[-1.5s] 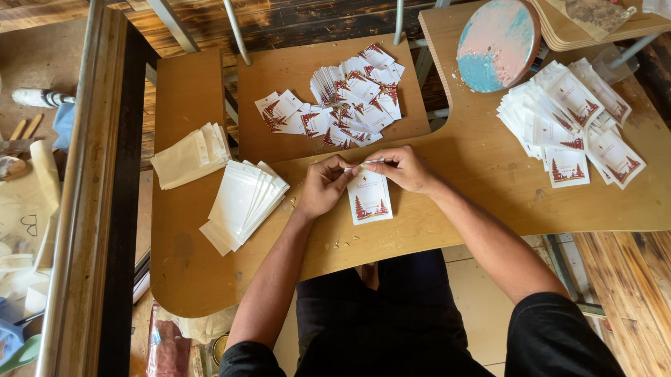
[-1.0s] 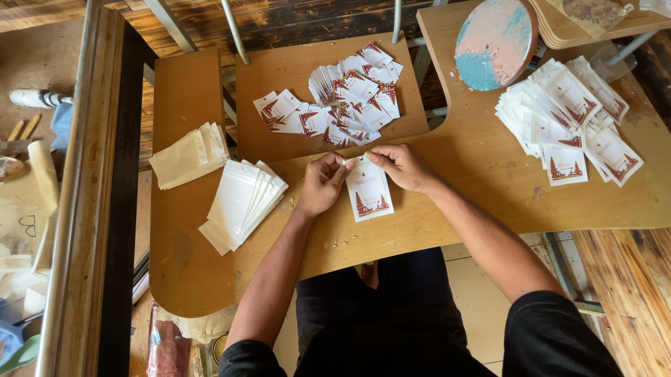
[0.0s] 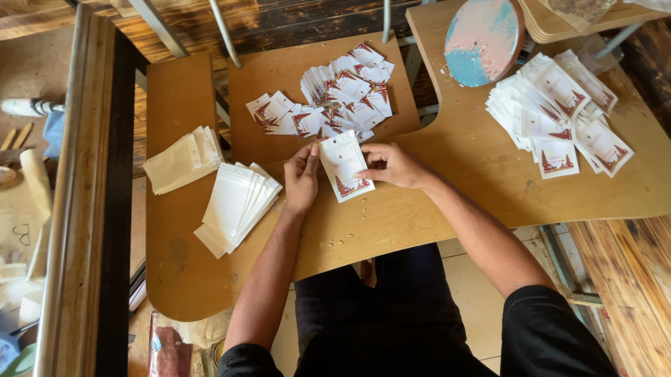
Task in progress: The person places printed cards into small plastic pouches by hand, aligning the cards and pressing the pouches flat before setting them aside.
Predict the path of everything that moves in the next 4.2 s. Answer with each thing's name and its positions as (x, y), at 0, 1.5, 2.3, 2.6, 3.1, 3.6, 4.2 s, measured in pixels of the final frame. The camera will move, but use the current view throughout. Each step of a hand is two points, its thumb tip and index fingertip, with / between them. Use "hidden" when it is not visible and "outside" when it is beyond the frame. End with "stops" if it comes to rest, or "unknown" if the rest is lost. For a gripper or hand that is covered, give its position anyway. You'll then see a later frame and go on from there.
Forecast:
plastic pouch with printed card inside: (346, 165) (546, 77) stops
left hand: (316, 146)/(327, 139) (334, 152)/(340, 147) (335, 155)/(341, 148) (343, 162)/(347, 157) (235, 157)/(222, 149) (234, 198)/(210, 191) (233, 196)/(210, 193)
right hand: (358, 176)/(356, 152) (561, 70)/(576, 67) (385, 141)/(383, 135) (356, 159)/(354, 154) stops

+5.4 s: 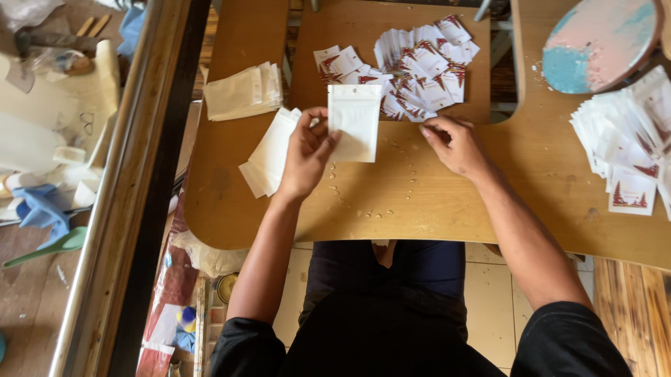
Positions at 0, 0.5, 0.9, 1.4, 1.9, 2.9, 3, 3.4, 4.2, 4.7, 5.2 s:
empty white plastic pouch: (353, 124) (416, 121) (416, 123) (418, 135) (418, 124) (404, 138) (403, 138) (402, 139) (400, 139) (396, 136) (394, 133)
left hand: (338, 135)/(331, 114) (395, 139)/(402, 99) (397, 138)/(403, 100) (404, 142)/(406, 107) (397, 124)/(396, 105) (418, 164)/(427, 115) (419, 165)/(426, 116) (419, 166)/(425, 119) (420, 158)/(423, 127) (415, 156)/(416, 121) (415, 151)/(416, 118)
right hand: (422, 132)/(419, 126) (426, 137)/(435, 100) (429, 136)/(444, 95) (432, 134)/(433, 125) (436, 125)/(437, 123) (418, 145)/(419, 145) (416, 146)/(417, 146) (418, 149)/(419, 149) (420, 152)/(423, 149) (433, 102)/(440, 82) (418, 65)/(442, 46)

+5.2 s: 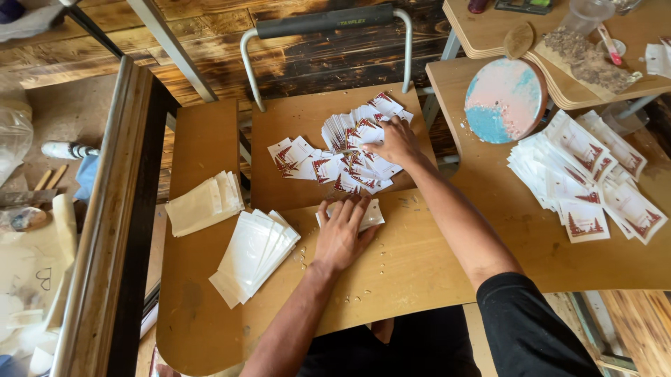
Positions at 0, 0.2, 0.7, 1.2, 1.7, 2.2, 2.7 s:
white card with red tree print: (368, 133) (368, 133) (368, 136) (373, 132) (402, 176) (409, 191) (399, 219)
right hand: (362, 145)/(380, 124) (363, 147)/(375, 127) (369, 147)/(380, 128) (373, 131)/(378, 122) (402, 169)/(401, 156) (409, 188)/(402, 168) (391, 231)/(390, 190)

